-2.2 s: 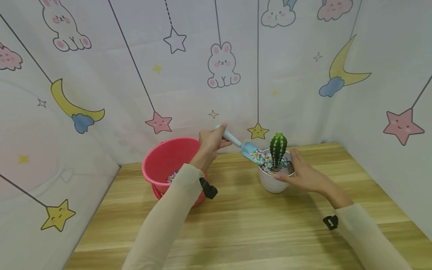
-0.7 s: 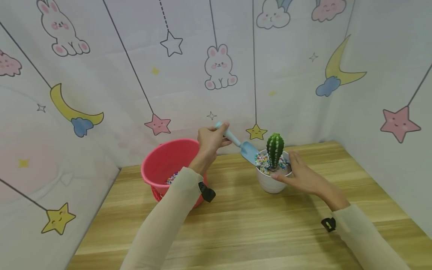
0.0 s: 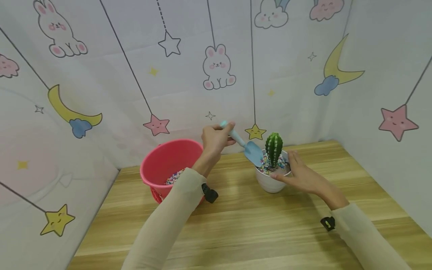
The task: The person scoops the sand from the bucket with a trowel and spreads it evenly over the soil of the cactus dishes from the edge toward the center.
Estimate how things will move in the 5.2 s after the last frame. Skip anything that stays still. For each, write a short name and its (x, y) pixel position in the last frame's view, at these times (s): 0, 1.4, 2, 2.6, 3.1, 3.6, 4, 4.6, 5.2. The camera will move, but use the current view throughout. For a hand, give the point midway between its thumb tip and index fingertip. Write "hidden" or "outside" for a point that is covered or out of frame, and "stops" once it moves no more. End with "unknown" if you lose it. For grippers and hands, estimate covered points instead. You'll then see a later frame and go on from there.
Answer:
light blue plastic trowel: (245, 146) (232, 138) (199, 128) (166, 133) (166, 141) (172, 143) (176, 147) (182, 157) (186, 159)
left hand: (229, 125) (213, 114) (175, 103) (142, 109) (150, 117) (161, 120) (170, 130) (179, 141) (183, 143)
right hand: (275, 162) (276, 161) (285, 135) (237, 142) (207, 152) (190, 159) stops

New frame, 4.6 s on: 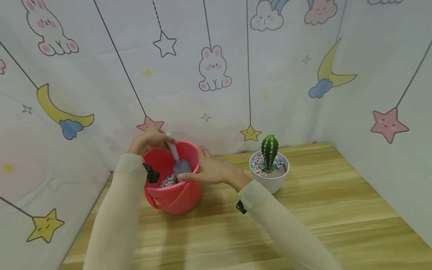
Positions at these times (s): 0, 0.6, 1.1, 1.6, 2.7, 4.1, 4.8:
left hand: (174, 143) (178, 144) (181, 148) (180, 147) (169, 145) (158, 141) (152, 138)

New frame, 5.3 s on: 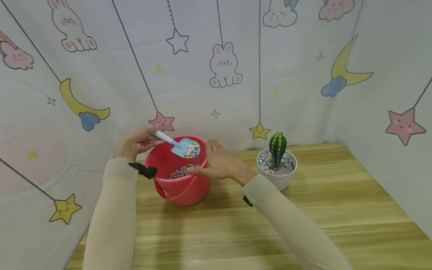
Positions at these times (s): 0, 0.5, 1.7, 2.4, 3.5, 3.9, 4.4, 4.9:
light blue plastic trowel: (178, 145) (174, 144) (187, 138) (204, 136) (232, 137) (238, 139) (242, 141) (242, 144)
left hand: (157, 128) (154, 127) (166, 122) (183, 119) (211, 120) (217, 121) (223, 123) (223, 125)
right hand: (194, 155) (195, 154) (263, 152) (291, 157) (278, 159) (278, 158) (277, 159) (276, 162)

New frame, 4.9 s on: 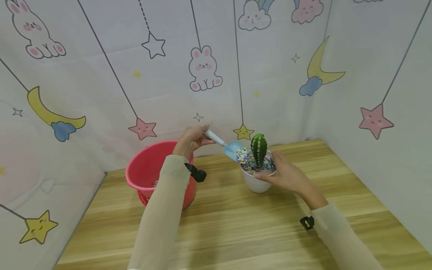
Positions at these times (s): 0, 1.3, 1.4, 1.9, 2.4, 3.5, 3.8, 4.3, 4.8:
left hand: (206, 128) (207, 129) (207, 128) (206, 128) (205, 129) (204, 129) (205, 129) (211, 126) (222, 128)

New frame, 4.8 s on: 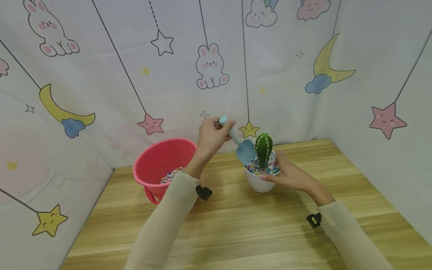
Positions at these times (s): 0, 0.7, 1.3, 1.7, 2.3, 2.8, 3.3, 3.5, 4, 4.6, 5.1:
light blue plastic trowel: (240, 143) (226, 138) (188, 126) (164, 126) (158, 135) (165, 145) (168, 154) (169, 157) (170, 158) stops
left hand: (229, 124) (212, 118) (164, 102) (140, 102) (143, 112) (159, 126) (163, 140) (164, 141) (165, 142) stops
right hand: (263, 161) (268, 149) (261, 129) (226, 134) (195, 145) (180, 157) stops

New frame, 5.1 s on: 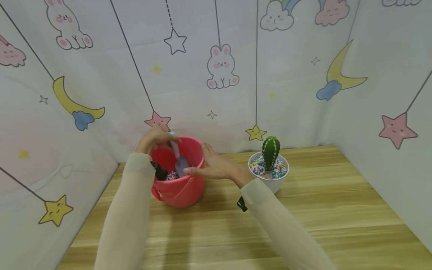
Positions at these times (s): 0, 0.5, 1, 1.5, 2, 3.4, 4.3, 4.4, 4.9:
left hand: (176, 141) (180, 143) (181, 142) (183, 143) (182, 143) (175, 142) (160, 141) (160, 142) (152, 140)

